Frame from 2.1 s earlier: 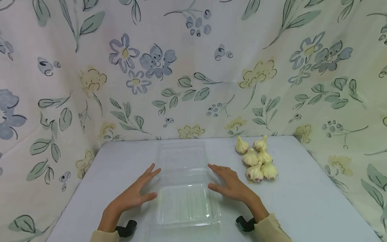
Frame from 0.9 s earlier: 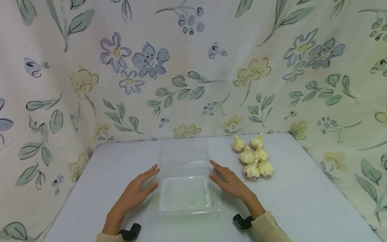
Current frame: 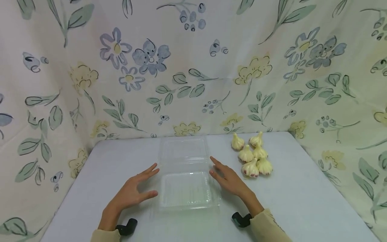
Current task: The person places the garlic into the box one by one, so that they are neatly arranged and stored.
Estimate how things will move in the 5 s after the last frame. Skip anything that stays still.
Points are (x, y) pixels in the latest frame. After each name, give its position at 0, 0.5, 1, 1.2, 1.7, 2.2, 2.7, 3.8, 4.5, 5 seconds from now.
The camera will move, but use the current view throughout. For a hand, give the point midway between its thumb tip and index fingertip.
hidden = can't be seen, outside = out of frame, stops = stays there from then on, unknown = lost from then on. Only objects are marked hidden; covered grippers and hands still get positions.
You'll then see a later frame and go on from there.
garlic bulb: (264, 167) (264, 167) (264, 167) (264, 167) (264, 167) (264, 167) (266, 165) (264, 164) (267, 162) (266, 159)
right hand: (210, 166) (212, 165) (216, 163) (224, 158) (255, 151) (266, 155) (264, 160) (263, 162) (267, 159) (267, 157)

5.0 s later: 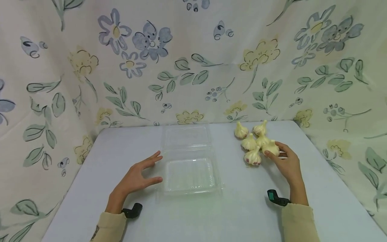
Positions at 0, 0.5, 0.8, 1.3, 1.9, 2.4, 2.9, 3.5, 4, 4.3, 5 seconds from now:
garlic bulb: (270, 149) (269, 147) (267, 146) (264, 147) (246, 149) (230, 151) (225, 152) (210, 154) (203, 154) (199, 155) (185, 156)
right hand: (271, 147) (271, 145) (267, 144) (263, 145) (245, 147) (229, 150) (224, 151) (207, 154) (200, 154) (195, 155) (181, 156)

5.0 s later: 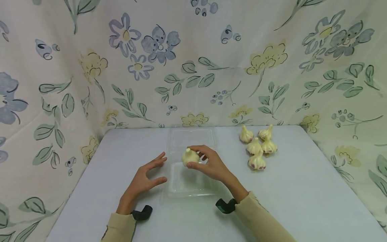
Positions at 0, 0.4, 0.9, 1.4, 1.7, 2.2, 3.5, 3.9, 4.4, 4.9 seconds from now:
garlic bulb: (190, 158) (183, 160) (181, 161) (180, 164) (179, 167) stops
right hand: (186, 158) (178, 160) (177, 161) (176, 164) (175, 167) (174, 168) (178, 166) (179, 167) (188, 162) (203, 156)

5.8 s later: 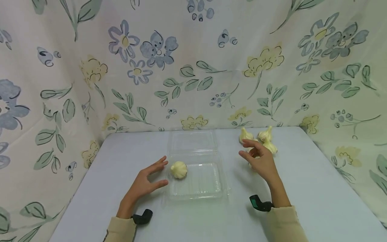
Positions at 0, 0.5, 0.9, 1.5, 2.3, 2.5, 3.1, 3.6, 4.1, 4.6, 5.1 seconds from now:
garlic bulb: (256, 164) (256, 164) (256, 164) (255, 162) (253, 161) (253, 161) (252, 158) (249, 155) (246, 151) (238, 152) (232, 153)
right hand: (241, 147) (259, 150) (260, 155) (257, 163) (253, 162) (253, 161) (252, 158) (250, 155) (247, 152) (239, 153) (232, 155)

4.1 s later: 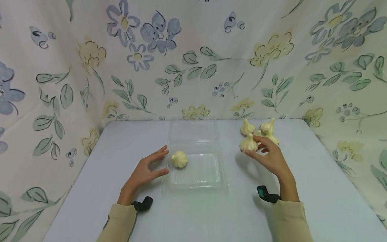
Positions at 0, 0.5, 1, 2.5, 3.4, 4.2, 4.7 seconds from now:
garlic bulb: (249, 144) (241, 145) (234, 146) (213, 154) (201, 161) (191, 169) (185, 172)
right hand: (249, 145) (241, 146) (234, 147) (213, 155) (200, 162) (190, 171) (184, 174)

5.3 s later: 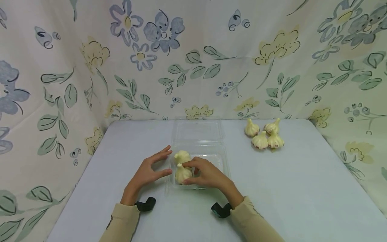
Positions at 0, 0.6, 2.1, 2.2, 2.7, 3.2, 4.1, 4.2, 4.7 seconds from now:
right hand: (181, 176) (180, 176) (209, 158) (212, 156) (227, 147) (247, 140) (262, 142) stops

